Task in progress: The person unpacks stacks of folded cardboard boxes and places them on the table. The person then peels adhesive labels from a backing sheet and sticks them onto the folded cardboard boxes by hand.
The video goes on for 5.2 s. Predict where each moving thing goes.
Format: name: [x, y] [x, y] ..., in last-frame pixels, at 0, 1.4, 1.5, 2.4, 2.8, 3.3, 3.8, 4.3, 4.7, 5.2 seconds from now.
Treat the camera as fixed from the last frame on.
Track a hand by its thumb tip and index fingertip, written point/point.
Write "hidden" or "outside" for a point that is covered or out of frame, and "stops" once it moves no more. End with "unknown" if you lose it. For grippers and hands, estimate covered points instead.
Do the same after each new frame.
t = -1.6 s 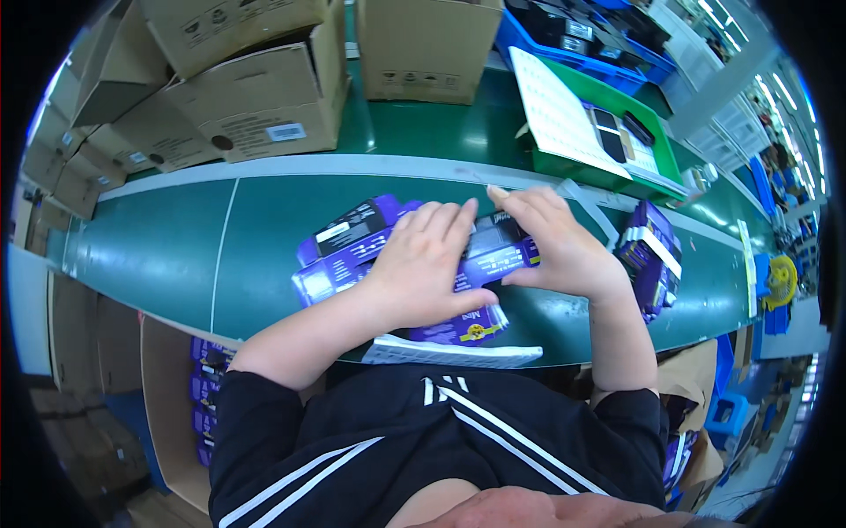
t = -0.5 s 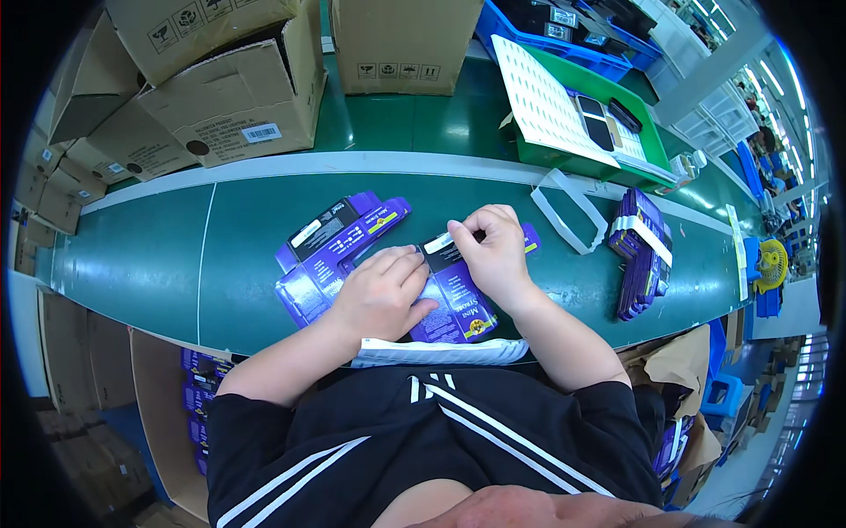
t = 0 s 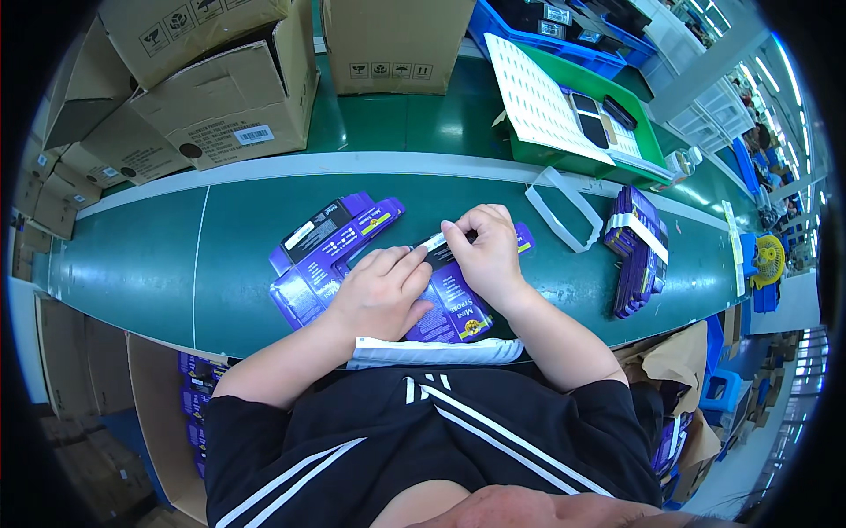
flat purple folded box: [451, 280] [336, 258] [325, 254] [325, 254] [325, 254] [325, 254] [325, 254] [325, 254] [325, 254] hidden
flat purple folded box: hidden [455, 282] [455, 282] [455, 282] [455, 282] [455, 282] [455, 282] [455, 282] [455, 275] [341, 246]
white label backing sheet: [435, 352] [435, 352] [435, 352] [493, 355] [440, 355] stops
small white adhesive label: [432, 243] [310, 231] [301, 230] [301, 230] [301, 230] [301, 230] [301, 230] [301, 230] [301, 230] hidden
small white adhesive label: hidden hidden hidden hidden [491, 264] [438, 248] [439, 247] [444, 245] [448, 243] [374, 235]
small white adhesive label: hidden hidden hidden hidden [504, 207] [445, 200] [442, 203] [451, 195] [446, 196] [486, 213]
left hand: [426, 301]/[426, 267] [349, 255]/[339, 199] [379, 283]/[374, 230] [472, 352]/[455, 347] [412, 277]/[409, 237] [426, 302]/[410, 251] [430, 303]/[420, 253] [450, 287]/[442, 236] [458, 283]/[437, 220] [356, 250]/[337, 189]
right hand: [451, 227]/[459, 241] [500, 305]/[496, 256] [510, 327]/[506, 287] [512, 377]/[509, 375] [511, 245]/[515, 212] [455, 231]/[463, 202] [453, 230]/[461, 201] [461, 234]/[467, 196] [499, 277]/[472, 208] [495, 225]/[502, 192]

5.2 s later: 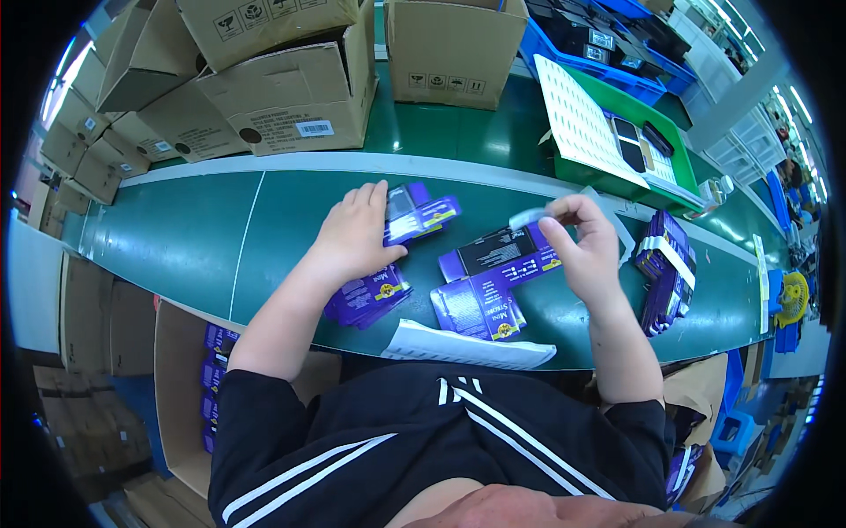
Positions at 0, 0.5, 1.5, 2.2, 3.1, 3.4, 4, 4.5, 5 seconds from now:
flat purple folded box: [390, 238] [372, 243] [372, 243] [372, 243] hidden hidden hidden hidden hidden
flat purple folded box: [492, 277] [492, 277] [492, 277] [489, 267] [370, 243] stops
white label backing sheet: [468, 348] [468, 348] [468, 348] [468, 348] [502, 357] [501, 356] [469, 350] stops
small white adhesive label: [421, 231] [358, 218] [358, 218] [358, 218] hidden hidden hidden hidden hidden
small white adhesive label: [527, 218] [477, 250] [480, 248] hidden [350, 217] stops
small white adhesive label: hidden hidden hidden hidden hidden [537, 374] [490, 248] [476, 251] [480, 249]
left hand: [402, 245]/[390, 186] [458, 295]/[461, 259] [466, 296]/[476, 265] [483, 279]/[480, 223] [473, 351]/[470, 340] [474, 343]/[460, 340] [457, 289]/[462, 248] [462, 298]/[454, 248] [469, 296]/[469, 254]
right hand: [534, 232]/[543, 202] [494, 233]/[499, 247] [502, 236]/[505, 239] [528, 273]/[506, 205] [537, 367]/[540, 353] [548, 375]/[546, 376] [510, 247]/[519, 211] [491, 245]/[500, 219] [498, 243]/[505, 217]

